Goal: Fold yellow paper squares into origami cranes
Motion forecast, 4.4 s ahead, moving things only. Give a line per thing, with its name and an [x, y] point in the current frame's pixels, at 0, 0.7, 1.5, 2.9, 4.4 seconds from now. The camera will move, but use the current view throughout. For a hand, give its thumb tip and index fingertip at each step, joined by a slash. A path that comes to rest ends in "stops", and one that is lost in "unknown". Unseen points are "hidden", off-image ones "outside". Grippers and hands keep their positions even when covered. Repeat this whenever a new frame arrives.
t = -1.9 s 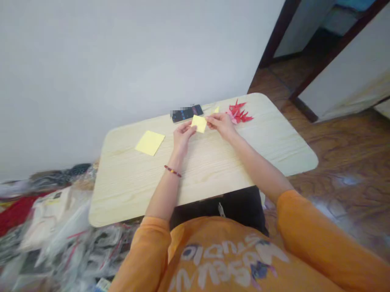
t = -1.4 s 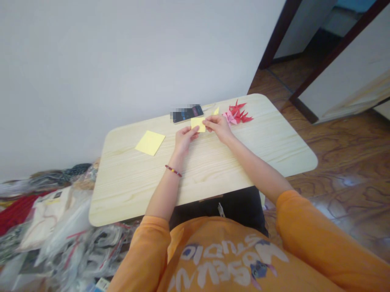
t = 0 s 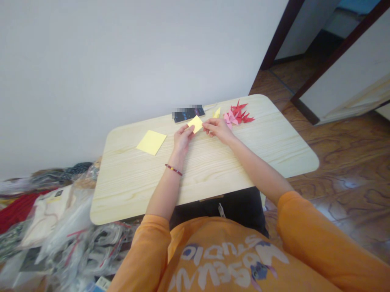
partly folded yellow origami paper: [196, 124] [199, 124] [199, 124] [201, 128] [205, 131]
left hand: [195, 126]/[193, 125] [194, 123]/[192, 127] [199, 126]/[199, 126] [201, 127]/[200, 126] [204, 132]/[205, 128]
right hand: [199, 124]/[203, 127] [198, 125]/[204, 132] [204, 124]/[202, 120] [203, 125]/[208, 119] [208, 127]/[212, 118]

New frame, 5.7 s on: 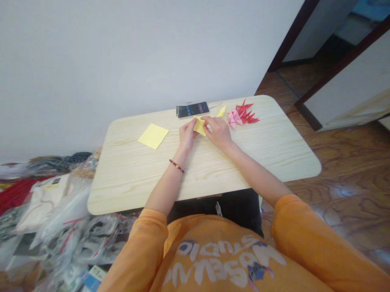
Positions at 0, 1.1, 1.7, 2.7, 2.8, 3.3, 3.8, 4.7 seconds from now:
partly folded yellow origami paper: [199, 127] [205, 130] [206, 129] [207, 130] [207, 130] [207, 130] [206, 131] [201, 131]
left hand: [198, 117]/[200, 123] [211, 131]/[201, 126] [210, 131]/[195, 131] [207, 131]/[203, 126] [207, 131]/[203, 127] [208, 132]/[203, 127] [208, 131]/[198, 129] [205, 133]/[200, 124]
right hand: [205, 126]/[198, 120] [205, 123]/[206, 123] [206, 121]/[207, 122] [205, 121]/[209, 124] [205, 121]/[210, 125] [206, 116]/[211, 124] [203, 125]/[209, 128] [203, 131]/[206, 132]

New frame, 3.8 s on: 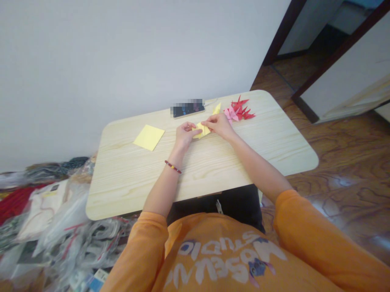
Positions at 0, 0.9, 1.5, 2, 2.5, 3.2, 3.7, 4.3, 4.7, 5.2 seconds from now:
left hand: [204, 130]/[194, 128] [201, 131]/[196, 123] [200, 128]/[193, 123] [199, 127]/[192, 123] [199, 129]/[194, 124] [193, 128]/[194, 118] [203, 128]/[198, 121] [201, 122]/[201, 125] [204, 125]/[201, 125] [207, 133]/[202, 127]
right hand: [199, 123]/[205, 126] [200, 129]/[202, 130] [200, 129]/[203, 132] [199, 130]/[203, 132] [200, 131]/[204, 133] [201, 127]/[201, 124] [203, 121]/[203, 115] stops

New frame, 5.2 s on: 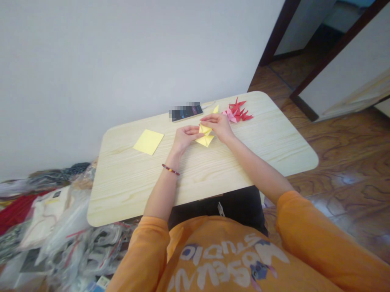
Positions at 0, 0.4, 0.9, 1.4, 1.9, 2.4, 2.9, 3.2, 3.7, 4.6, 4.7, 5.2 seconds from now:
left hand: [206, 136]/[200, 129] [201, 127]/[200, 131] [203, 129]/[200, 130] [205, 130]/[199, 129] [204, 133]/[200, 128] [201, 126]/[199, 133] [202, 126]/[200, 130] [203, 126]/[200, 131] [205, 128]/[201, 132] stops

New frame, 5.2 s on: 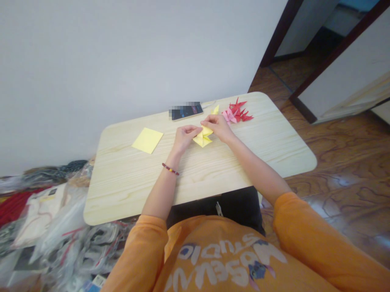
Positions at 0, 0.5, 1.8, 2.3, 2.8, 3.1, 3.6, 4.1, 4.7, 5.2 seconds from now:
left hand: [204, 128]/[201, 131] [204, 130]/[201, 131] [197, 125]/[193, 120] [198, 125]/[197, 123] [200, 126]/[200, 127] stops

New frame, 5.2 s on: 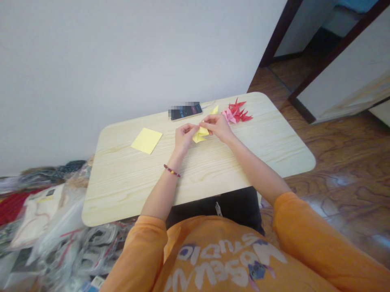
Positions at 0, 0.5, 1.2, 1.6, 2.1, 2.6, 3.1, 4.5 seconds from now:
partly folded yellow origami paper: [200, 133] [203, 131] [203, 129] [197, 126] [198, 127] [198, 127] [198, 125] [194, 126]
left hand: [200, 126]/[198, 130] [200, 128]/[200, 126] [201, 129]/[199, 124] [196, 124]/[192, 122] [198, 124]/[194, 122] [196, 123]/[194, 122] [198, 124]/[196, 119] [197, 124]/[196, 124]
right hand: [196, 123]/[202, 125] [200, 117]/[204, 123] [199, 119]/[202, 123] [197, 122]/[201, 121] [200, 123]/[204, 123] [202, 123]/[201, 123] [205, 122]/[201, 124] [198, 125]/[199, 123]

